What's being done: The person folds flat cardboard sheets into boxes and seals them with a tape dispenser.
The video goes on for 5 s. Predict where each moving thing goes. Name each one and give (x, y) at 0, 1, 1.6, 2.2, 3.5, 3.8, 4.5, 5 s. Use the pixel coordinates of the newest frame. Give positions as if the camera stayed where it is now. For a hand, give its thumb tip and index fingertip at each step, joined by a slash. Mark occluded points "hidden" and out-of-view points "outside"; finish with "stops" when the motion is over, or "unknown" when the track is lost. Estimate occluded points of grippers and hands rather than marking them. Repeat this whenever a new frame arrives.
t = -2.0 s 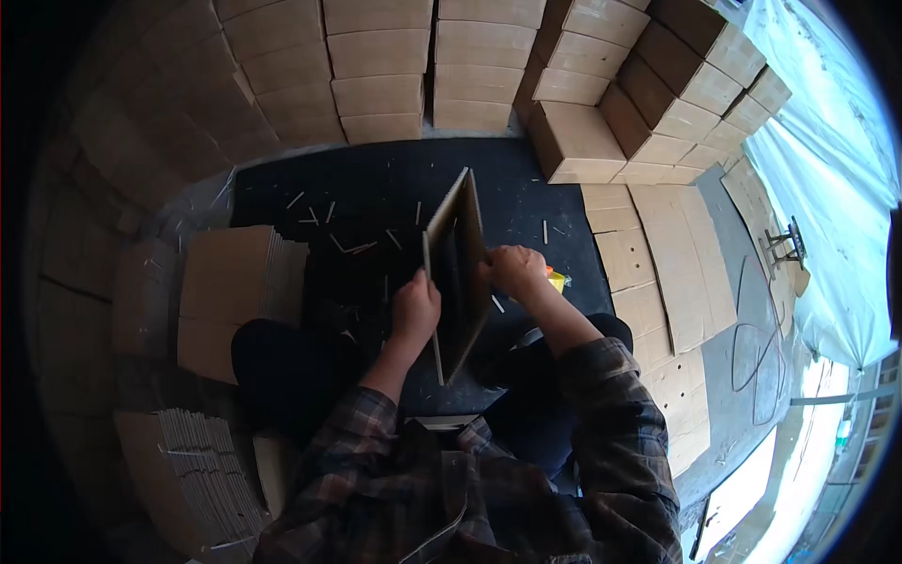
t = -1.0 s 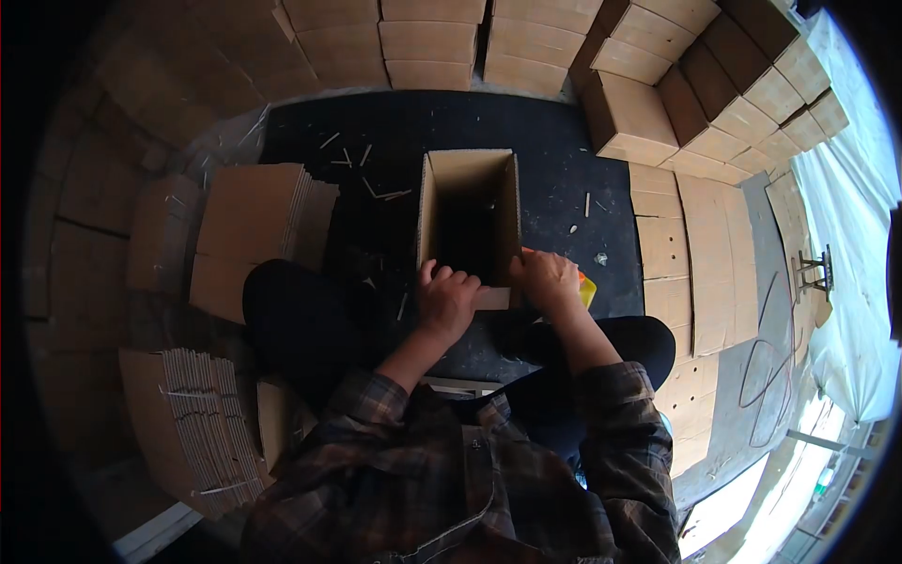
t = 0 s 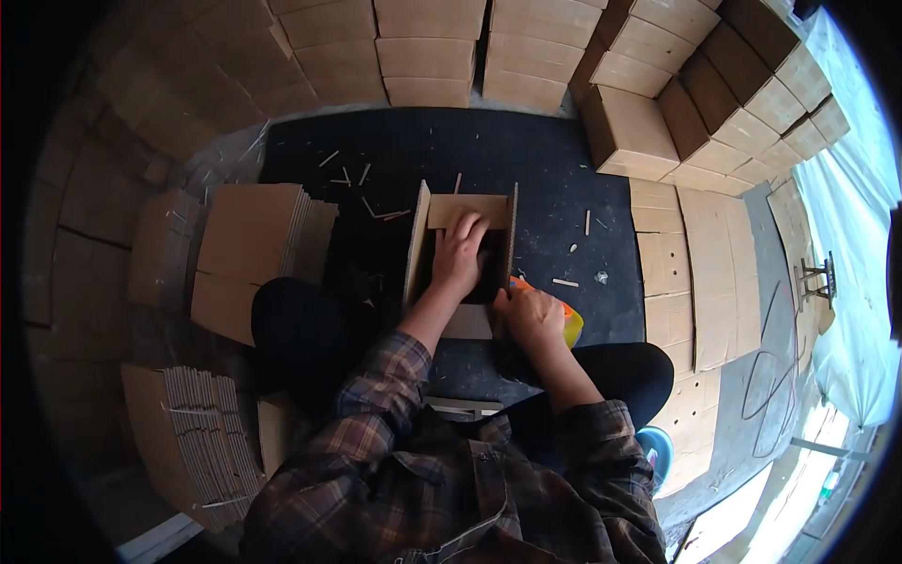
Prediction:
brown cardboard box: (462, 262) (450, 263) (446, 262) (453, 261) (455, 258) (452, 259) (444, 264) (444, 264)
blue and orange tape dispenser: (560, 314) (574, 302) (552, 270) (551, 268) (542, 265) (523, 257) (439, 208) (446, 210)
left hand: (485, 247)/(487, 217) (467, 222)/(477, 227) (411, 248)/(399, 222) (454, 258)/(438, 229) (463, 283)/(458, 250) (464, 298)/(457, 262) (466, 284)/(461, 261) (391, 209)/(424, 211)
right hand: (500, 292)/(512, 300) (495, 272)/(512, 281) (477, 251)/(496, 257) (478, 256)/(490, 258) (476, 256)/(496, 259) (506, 243)/(510, 237) (436, 186)/(450, 186) (444, 187)/(466, 195)

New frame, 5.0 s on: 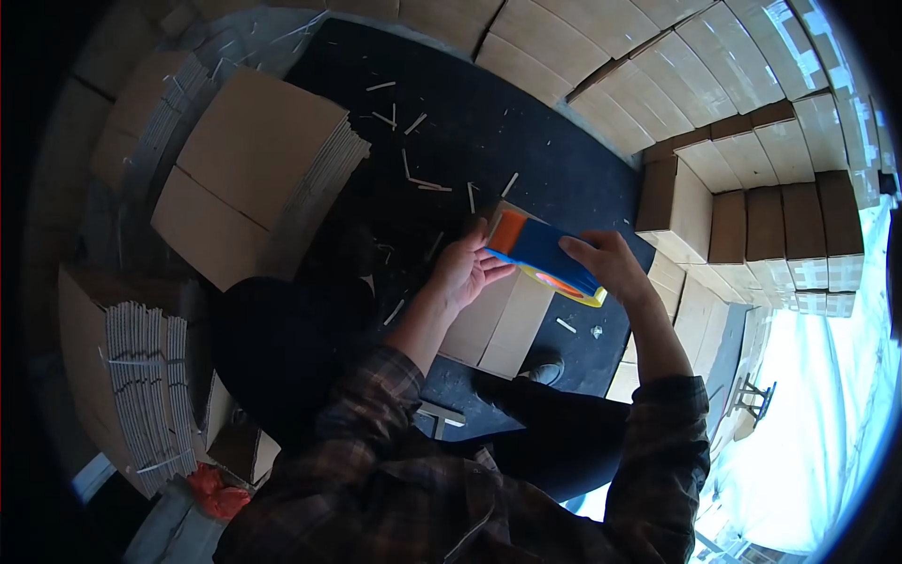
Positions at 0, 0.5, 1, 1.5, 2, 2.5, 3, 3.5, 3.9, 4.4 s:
brown cardboard box: (500, 299) (500, 299) (500, 299) (500, 299) (502, 296) (522, 299) (517, 295) stops
blue and orange tape dispenser: (544, 255) (547, 255) (546, 260) (547, 257) (549, 261) (559, 263) (559, 264) (570, 271) (650, 313) (596, 297)
left hand: (477, 217)/(508, 233) (485, 211)/(500, 229) (492, 218)/(492, 231) (462, 210)/(463, 220) (467, 238)/(457, 227) (522, 321)/(526, 280) (526, 337)/(534, 289) (534, 346)/(538, 287) stops
right hand: (561, 236)/(567, 245) (563, 239)/(566, 246) (558, 241)/(563, 249) (548, 236)/(563, 250) (547, 240)/(564, 252) (551, 232)/(570, 251) (542, 243)/(562, 247) (563, 259)/(572, 258) (656, 310)/(653, 298) (601, 293)/(604, 290)

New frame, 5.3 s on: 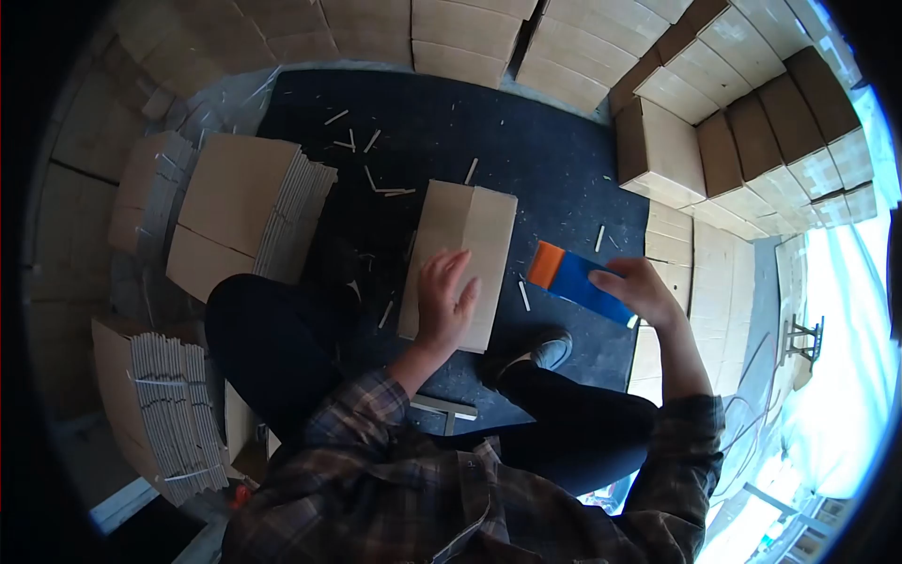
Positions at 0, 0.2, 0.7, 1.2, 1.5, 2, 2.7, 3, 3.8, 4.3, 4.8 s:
blue and orange tape dispenser: (582, 283) (560, 327) (496, 344) (492, 324) (486, 317) (481, 314) (489, 316) (500, 324) (554, 327) (542, 318) (545, 312)
left hand: (484, 288)/(471, 254) (460, 291)/(483, 291) (437, 300)/(455, 308) (372, 275)/(378, 279) (376, 274)/(381, 277) (409, 285)/(410, 281) (453, 322)/(423, 258) (452, 329)/(428, 261) (449, 327)/(430, 258) (454, 325)/(429, 257) (415, 285)/(425, 282)
right hand: (586, 274)/(599, 278) (574, 327)/(583, 323) (503, 340)/(515, 337) (485, 312)/(512, 315) (471, 309)/(505, 310) (470, 299)/(507, 311) (474, 305)/(511, 307) (490, 322)/(514, 311) (548, 323)/(565, 320) (505, 300)/(519, 298) (509, 285)/(520, 288)

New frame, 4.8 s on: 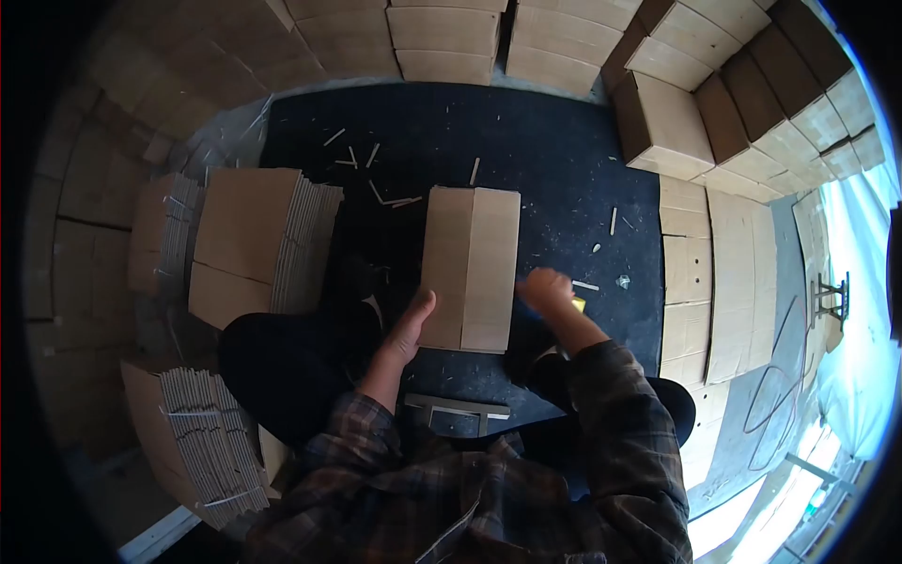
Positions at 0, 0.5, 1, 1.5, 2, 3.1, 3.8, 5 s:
blue and orange tape dispenser: (564, 303) (529, 175) (599, 291) (607, 270) (535, 303) (471, 275) (442, 259) (448, 260)
left hand: (427, 292)/(439, 287) (430, 322)/(439, 325) (417, 238)/(404, 229) (411, 233)/(393, 215) (444, 270)/(488, 278) (368, 240)/(374, 245) (370, 239)/(376, 246) (441, 291)/(394, 237)
right hand: (523, 281)/(536, 282) (515, 184)/(533, 173) (575, 284)/(598, 285) (623, 266)/(628, 273) (552, 300)/(560, 289) (463, 269)/(494, 265) (419, 248)/(462, 248) (424, 260)/(460, 246)

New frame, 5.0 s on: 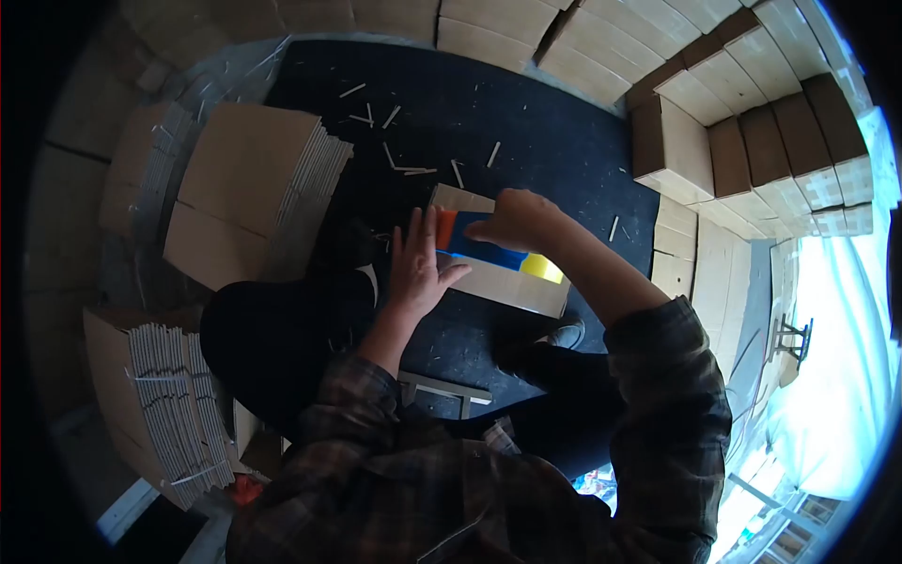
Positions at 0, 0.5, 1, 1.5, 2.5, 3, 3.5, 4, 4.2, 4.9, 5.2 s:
brown cardboard box: (498, 251) (496, 253) (492, 252) (500, 251) (500, 251) (496, 249) (502, 248) (530, 264) (575, 246) (691, 193) (718, 158)
blue and orange tape dispenser: (493, 243) (615, 290) (608, 285) (654, 304) (591, 291) (616, 294) (609, 299) (637, 316) (669, 313) (719, 292) (740, 240)
left hand: (467, 271)/(432, 208) (463, 271)/(457, 215) (566, 323)/(564, 259) (570, 318)/(568, 257) (566, 318)/(566, 255) (546, 285)/(542, 238) (470, 197)/(435, 170) (496, 290)/(470, 224) (533, 312)/(510, 230) (655, 234)/(658, 169) (689, 182)/(693, 133)
right hand: (473, 239)/(504, 230) (613, 287)/(621, 282) (609, 281)/(618, 276) (653, 302)/(656, 298) (560, 274)/(560, 270) (567, 283)/(577, 276) (563, 283)/(566, 272) (590, 321)/(601, 307) (627, 315)/(638, 310) (702, 265)/(706, 266) (732, 218)/(736, 219)

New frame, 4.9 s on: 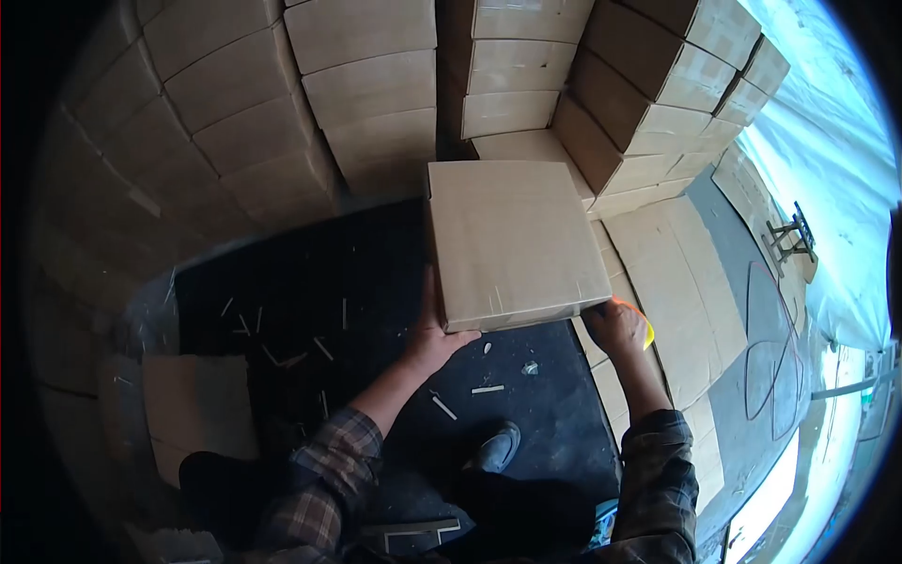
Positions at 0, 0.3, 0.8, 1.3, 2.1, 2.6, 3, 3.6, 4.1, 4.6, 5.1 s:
brown cardboard box: (513, 245) (541, 168) (545, 159) (542, 147) stops
blue and orange tape dispenser: (630, 321) (635, 232) (596, 242) (571, 263) (553, 337) (500, 419) (463, 452) (454, 439) (454, 452) (448, 459) (439, 466)
left hand: (479, 332)/(432, 265) (516, 228)/(479, 174) (529, 210)/(493, 184) (529, 197)/(488, 166) (512, 274)/(515, 260) (479, 416)/(472, 364) (481, 448)/(485, 419) (472, 415)/(466, 412) (480, 437)/(483, 439) (473, 448)/(476, 451) (408, 464)/(395, 466)
right hand: (586, 309)/(598, 302) (607, 217)/(618, 211) (590, 233)/(600, 215) (573, 258)/(581, 246) (591, 335)/(568, 324) (525, 377)/(494, 377) (466, 405)/(445, 388) (451, 398)/(432, 383) (447, 409)/(429, 394) (442, 423)/(424, 405) (435, 396)/(394, 419)

